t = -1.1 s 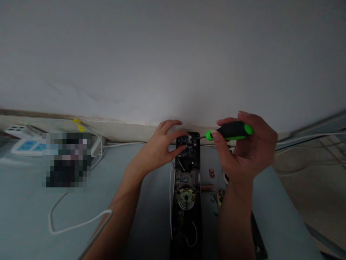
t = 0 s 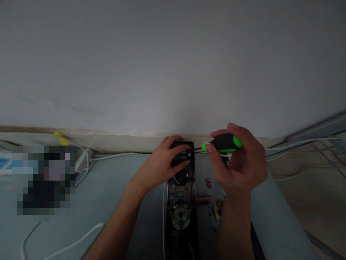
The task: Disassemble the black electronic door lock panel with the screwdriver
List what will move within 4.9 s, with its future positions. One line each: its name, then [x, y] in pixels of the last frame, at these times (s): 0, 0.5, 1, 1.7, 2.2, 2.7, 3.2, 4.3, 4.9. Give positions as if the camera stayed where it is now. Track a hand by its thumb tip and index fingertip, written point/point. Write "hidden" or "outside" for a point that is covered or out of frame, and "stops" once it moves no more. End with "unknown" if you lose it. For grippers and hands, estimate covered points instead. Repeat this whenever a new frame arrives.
green and black screwdriver: [217, 144] [216, 144] [216, 144] [214, 142] [222, 144] [223, 146] stops
right hand: [209, 144]/[231, 124] [207, 146]/[228, 125] [207, 145]/[227, 126] [204, 143]/[219, 124] [209, 142]/[230, 129] [209, 147]/[229, 128] [212, 146]/[231, 128] [214, 147]/[231, 131] [210, 145]/[232, 126]

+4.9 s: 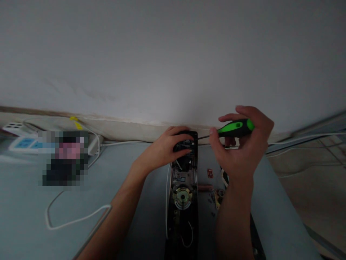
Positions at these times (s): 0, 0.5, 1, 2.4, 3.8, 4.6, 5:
green and black screwdriver: [227, 130] [228, 130] [228, 131] [287, 166] [292, 222] [272, 207] [259, 191]
left hand: [189, 150]/[195, 140] [190, 150]/[195, 140] [189, 149]/[195, 139] [196, 157]/[198, 157] [209, 193]/[213, 197] [216, 192]/[224, 195] [205, 179]/[208, 183]
right hand: [212, 130]/[234, 109] [216, 130]/[236, 110] [219, 131]/[236, 109] [258, 160]/[339, 146] [280, 223]/[280, 201] [265, 211]/[262, 189] [251, 195]/[245, 174]

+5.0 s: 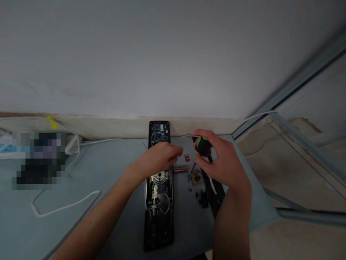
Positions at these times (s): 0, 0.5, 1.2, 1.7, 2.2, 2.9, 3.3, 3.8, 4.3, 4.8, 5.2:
green and black screwdriver: [201, 148] [164, 106] [148, 105] [146, 104] [146, 105] [147, 106] [150, 106] [153, 107] [148, 109] [147, 110] [153, 109]
left hand: [176, 157]/[178, 161] [147, 132]/[150, 121] [149, 136]/[152, 126] [149, 135]/[152, 127] [150, 135]/[152, 128] [150, 136]/[151, 127] [150, 136]/[151, 127] [150, 137]/[151, 128] [150, 136]/[150, 124] [150, 136]/[148, 126] [150, 136]/[147, 126]
right hand: [199, 154]/[190, 136] [161, 111]/[169, 81] [148, 112]/[145, 83] [147, 111]/[139, 82] [146, 113]/[142, 89] [142, 112]/[142, 92] [145, 111]/[146, 96] [146, 110]/[149, 98] [143, 112]/[142, 96] [143, 117]/[140, 98] [151, 113]/[146, 97]

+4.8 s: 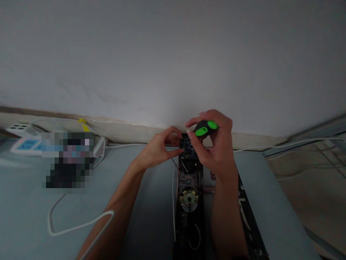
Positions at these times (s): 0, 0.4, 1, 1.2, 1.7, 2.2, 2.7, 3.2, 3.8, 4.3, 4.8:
green and black screwdriver: [201, 131] [208, 129] [202, 128] [204, 128] [205, 129] [205, 130] [210, 130] [215, 127] [216, 128] [221, 130] hidden
left hand: [185, 152]/[182, 138] [185, 152]/[182, 139] [185, 152]/[182, 139] [184, 152]/[182, 139] [184, 152]/[181, 141] [184, 151]/[182, 140] [185, 152]/[182, 141] [183, 152]/[181, 140] [183, 152]/[182, 140] [183, 151]/[182, 139] [198, 159]/[195, 163]
right hand: [189, 137]/[198, 117] [199, 131]/[203, 116] [192, 130]/[196, 116] [194, 130]/[200, 114] [197, 134]/[204, 118] [194, 132]/[205, 119] [197, 131]/[208, 117] [201, 132]/[212, 113] [206, 132]/[208, 120] [208, 132]/[213, 124] [245, 150]/[272, 145]

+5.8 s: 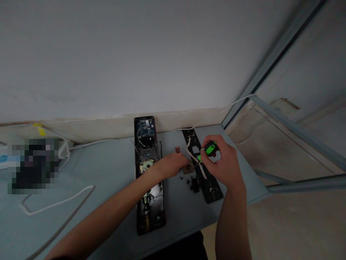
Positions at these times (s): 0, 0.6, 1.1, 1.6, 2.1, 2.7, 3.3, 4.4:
green and black screwdriver: [207, 152] [175, 154] [169, 168] [162, 180] stops
left hand: [177, 165]/[184, 170] [157, 160]/[159, 160] [160, 163]/[160, 164] [156, 166]/[156, 165] [130, 167]/[126, 177] [134, 165]/[136, 167] [135, 166]/[137, 168] [135, 167]/[135, 170]
right hand: [204, 151]/[203, 143] [177, 154]/[179, 155] [169, 167]/[169, 162] [169, 158]/[170, 157] [150, 158]/[161, 168] [160, 161]/[164, 169] [151, 165]/[163, 174] [151, 165]/[160, 175]

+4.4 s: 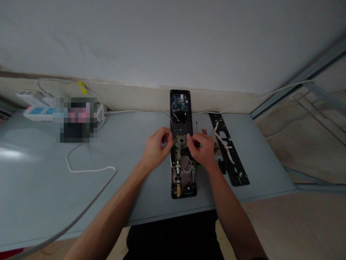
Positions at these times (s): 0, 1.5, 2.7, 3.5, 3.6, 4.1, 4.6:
green and black screwdriver: [198, 147] [198, 147] [198, 147] [199, 147] [199, 146] [225, 137] [277, 142]
left hand: [171, 137]/[171, 140] [174, 138]/[174, 140] [163, 149]/[167, 147] [174, 143]/[181, 147] [176, 143]/[183, 148] [187, 145]/[197, 142] [212, 149]/[216, 149]
right hand: [188, 137]/[196, 148] [199, 142]/[197, 146] [202, 144]/[205, 142] [201, 151]/[203, 148] [197, 151]/[202, 150] [224, 140]/[223, 136] [268, 138]/[286, 131]

